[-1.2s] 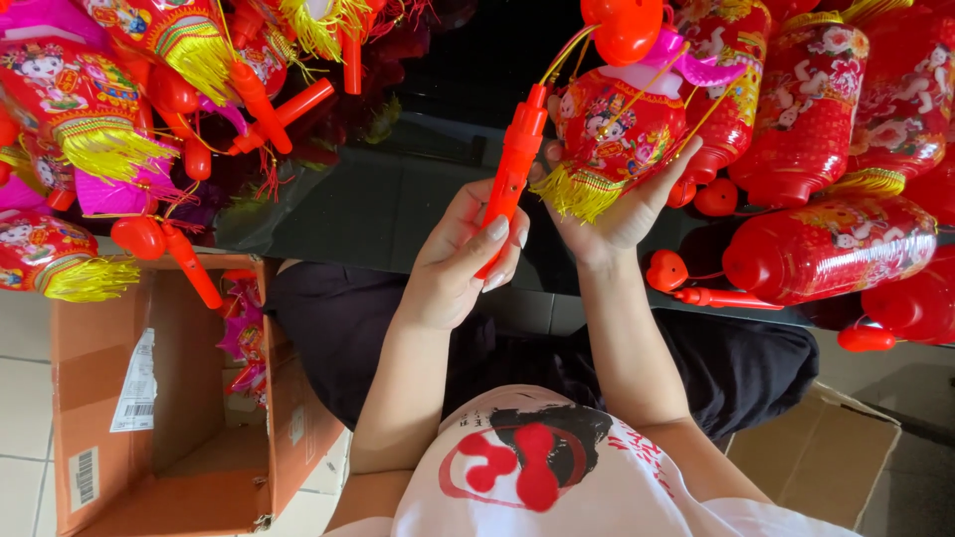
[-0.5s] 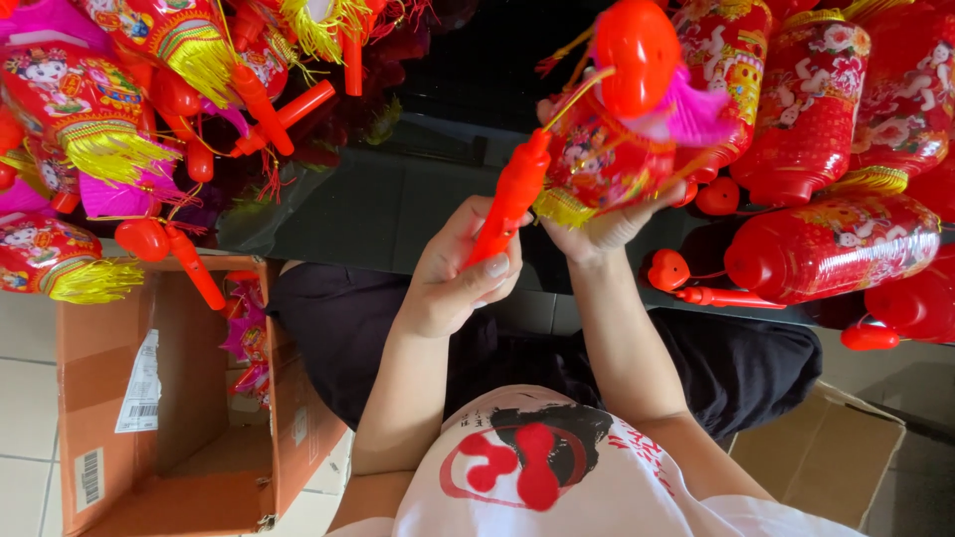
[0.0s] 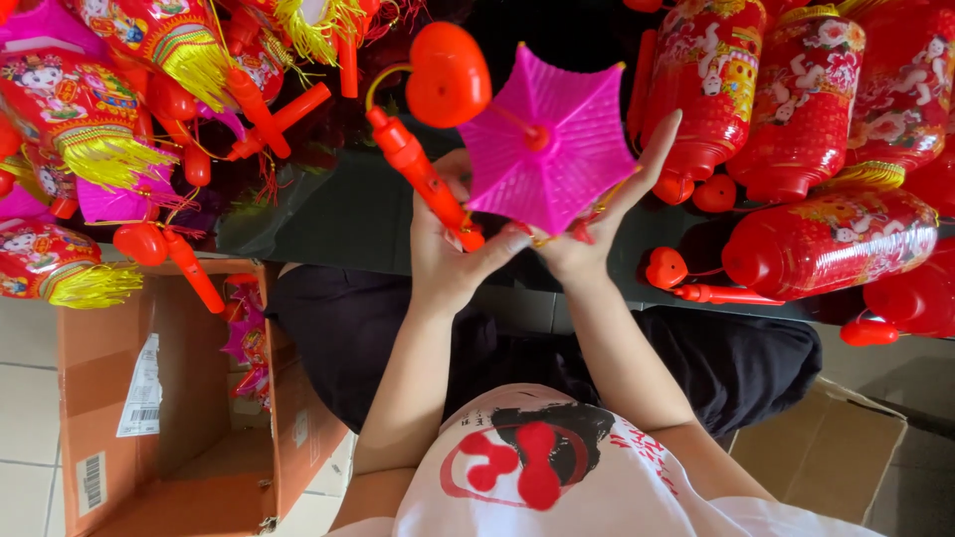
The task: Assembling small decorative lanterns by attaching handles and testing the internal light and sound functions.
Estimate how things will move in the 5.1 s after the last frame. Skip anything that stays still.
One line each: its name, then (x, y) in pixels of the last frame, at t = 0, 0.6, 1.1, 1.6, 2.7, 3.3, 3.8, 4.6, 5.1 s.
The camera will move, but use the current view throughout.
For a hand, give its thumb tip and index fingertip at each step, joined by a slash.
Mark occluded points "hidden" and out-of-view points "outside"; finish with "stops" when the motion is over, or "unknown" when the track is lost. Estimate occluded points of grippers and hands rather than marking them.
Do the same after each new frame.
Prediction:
small red lantern with pink roof and stick handle: (546, 149) (499, 139) (509, 143) (551, 180) (431, 158) (420, 161) stops
left hand: (533, 227)/(476, 192) (512, 218)/(440, 136) (496, 223)/(447, 137) (516, 250)/(492, 178) (542, 151)/(541, 134) (524, 119)/(544, 98) (519, 113)/(540, 95) (521, 99)/(540, 81) (512, 103)/(528, 90)
right hand: (508, 224)/(693, 123) (549, 258)/(637, 184) (598, 188)/(598, 177) (606, 212)/(555, 144) (574, 194)/(550, 183) (590, 191)/(554, 196) (582, 180)/(564, 181) (591, 157)/(565, 164) (576, 161)/(578, 152)

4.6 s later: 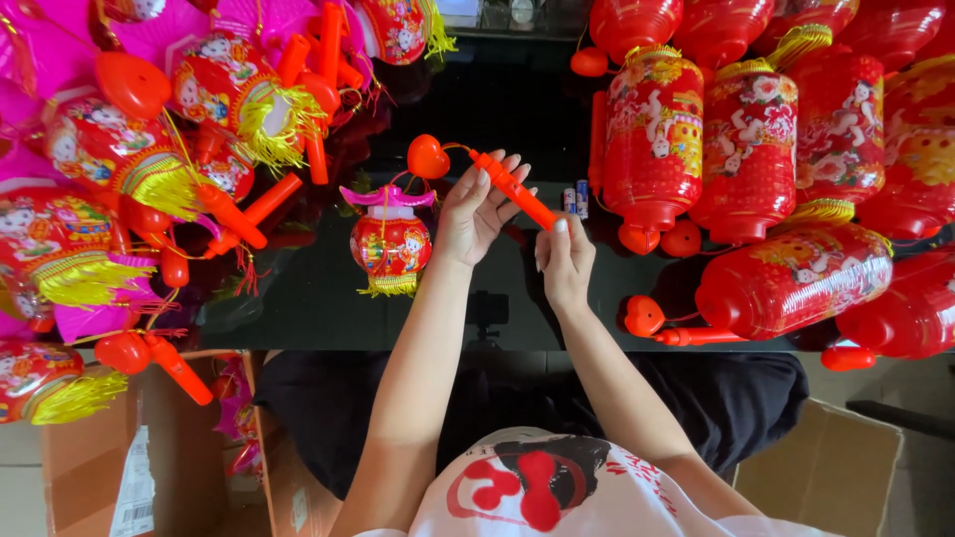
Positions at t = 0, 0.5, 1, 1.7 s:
left hand: (484, 172)/(501, 152) (477, 174)/(491, 158) (471, 170)/(485, 155) (470, 167)/(478, 154)
right hand: (558, 218)/(535, 225) (544, 224)/(545, 214) (540, 230)/(544, 215) (507, 240)/(505, 224)

